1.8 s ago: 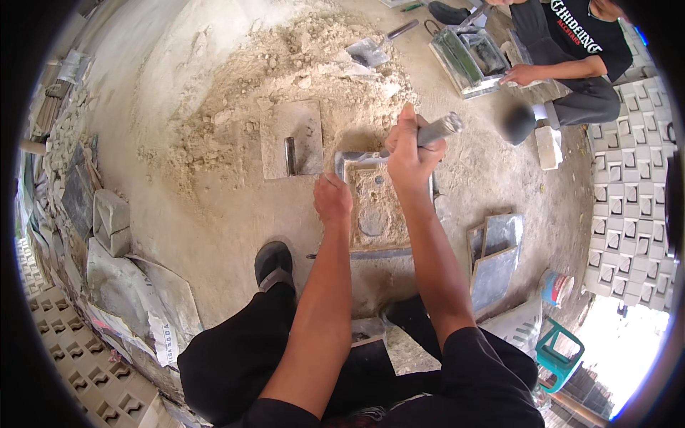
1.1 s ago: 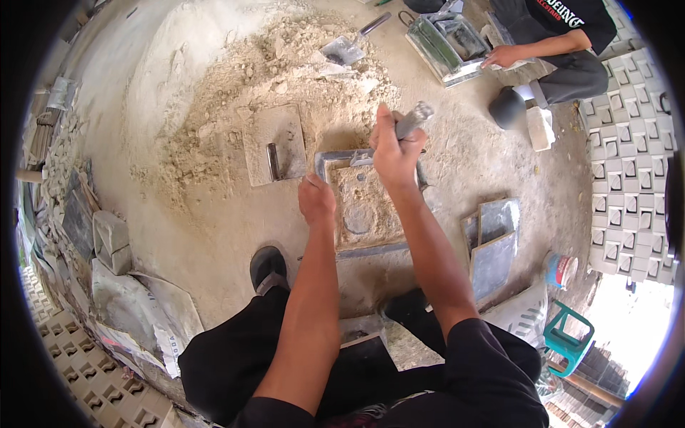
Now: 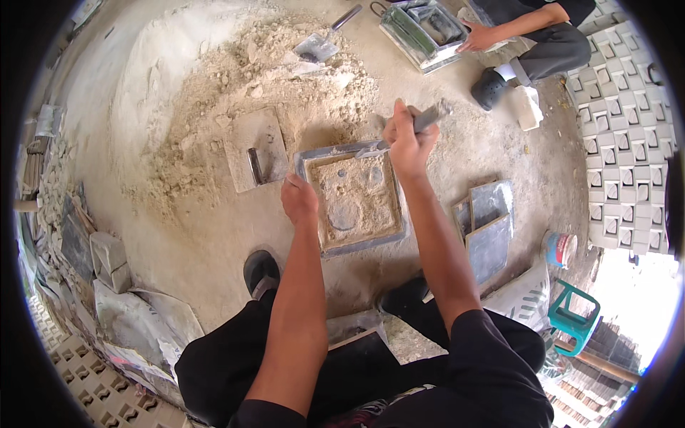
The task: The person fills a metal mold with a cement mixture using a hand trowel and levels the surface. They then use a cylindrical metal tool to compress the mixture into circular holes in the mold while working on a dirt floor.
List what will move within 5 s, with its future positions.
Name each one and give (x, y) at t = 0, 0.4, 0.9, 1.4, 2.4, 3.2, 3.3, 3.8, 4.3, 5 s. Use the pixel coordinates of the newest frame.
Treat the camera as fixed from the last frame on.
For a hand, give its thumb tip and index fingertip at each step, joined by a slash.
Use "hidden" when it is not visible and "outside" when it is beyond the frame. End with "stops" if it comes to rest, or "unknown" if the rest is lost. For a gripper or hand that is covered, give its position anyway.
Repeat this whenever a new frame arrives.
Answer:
metal tamping rod with flat head: (407, 128) (423, 128) (428, 130) (404, 136) (341, 160) (374, 153) (386, 144) (383, 138) (390, 164) (383, 188)
right hand: (399, 106)/(399, 135) (412, 103)/(412, 135) (416, 106)/(413, 134) (391, 113)/(392, 142) (328, 131)/(333, 161) (359, 126)/(358, 154) (373, 117)/(368, 146) (376, 127)/(375, 127) (388, 154)/(384, 154) (380, 162)/(373, 187)

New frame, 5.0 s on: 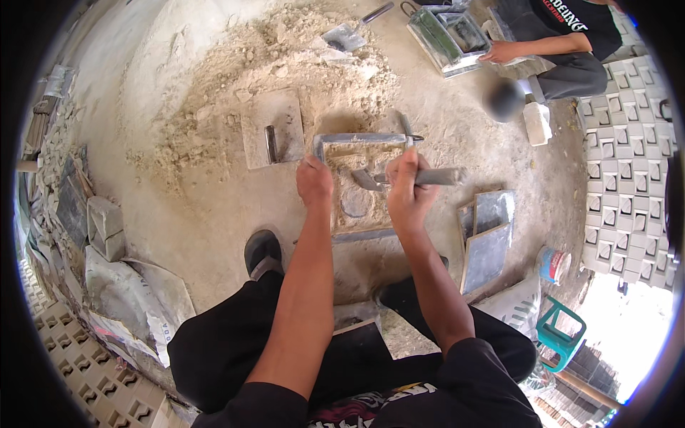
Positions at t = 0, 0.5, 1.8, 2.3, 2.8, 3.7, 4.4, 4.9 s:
metal tamping rod with flat head: (407, 178) (390, 158) (364, 153) (393, 193) (392, 187) (420, 195) (424, 225) (441, 213)
left hand: (310, 154)/(315, 163) (313, 154)/(316, 163) (305, 157)/(313, 163) (304, 156)/(314, 164) (303, 162)/(313, 159) (332, 176)/(321, 153) stops
right hand: (408, 152)/(396, 176) (387, 131)/(380, 161) (349, 138)/(362, 162) (385, 178)/(387, 199) (387, 166)/(388, 194) (419, 171)/(408, 189) (430, 201)/(414, 223) (461, 194)/(441, 211)

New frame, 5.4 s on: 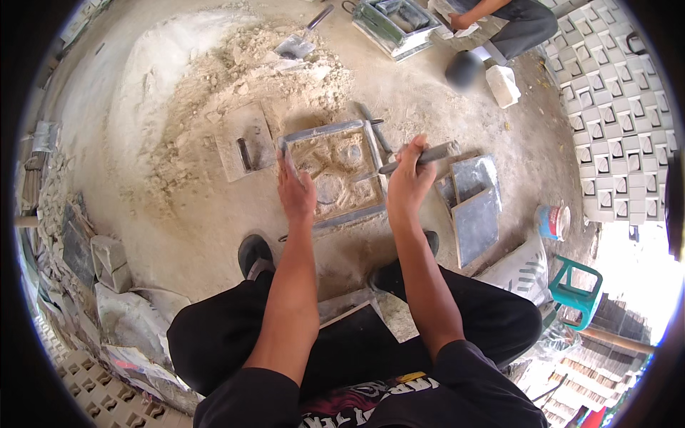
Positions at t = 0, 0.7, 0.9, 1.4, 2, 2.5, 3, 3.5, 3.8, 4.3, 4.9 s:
metal tamping rod with flat head: (402, 164) (384, 139) (389, 119) (527, 151) (546, 193) (458, 182) (409, 105) (286, 113) (224, 150) (183, 132) (179, 145)
left hand: (301, 171)/(286, 151) (307, 169)/(286, 151) (316, 167)/(295, 149) (347, 154)/(321, 135) (359, 214)/(360, 187) (312, 151)/(306, 137) (306, 95)/(302, 92) (287, 132)/(270, 106) (243, 101)/(236, 104) (205, 137)/(192, 138) (206, 153)/(204, 156)
right hand: (415, 136)/(402, 156) (386, 118)/(379, 129) (390, 102)/(380, 114) (527, 125)/(514, 140) (525, 148)/(512, 161) (420, 146)/(428, 144) (369, 84)/(383, 88) (272, 64)/(273, 69) (214, 13)/outside (248, 152)/(267, 148) (239, 154)/(249, 162)

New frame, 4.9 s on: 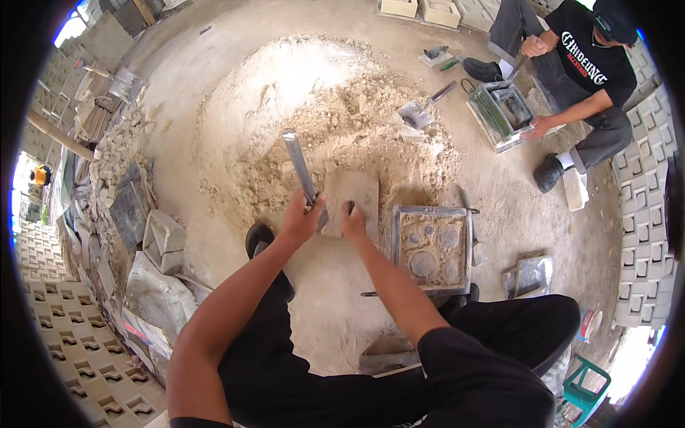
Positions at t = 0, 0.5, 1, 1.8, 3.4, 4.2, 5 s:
metal tamping rod with flat head: (306, 184) (285, 183) (278, 172) (322, 184) (351, 202) stops
square flat trowel with dark handle: (350, 203) (353, 192) (366, 185) (460, 255) (501, 242) (546, 251) (544, 245)
left hand: (323, 197)/(317, 197) (302, 191)/(298, 192) (290, 167)/(288, 177) (328, 164)/(321, 162) (438, 253)/(429, 229) (456, 229)/(457, 206) (451, 224)/(443, 200)
right hand: (342, 202)/(346, 211) (347, 173)/(349, 185) (362, 178)/(367, 192) (460, 264)/(473, 263) (488, 267)/(497, 258) (535, 256)/(539, 252) (535, 249)/(542, 250)

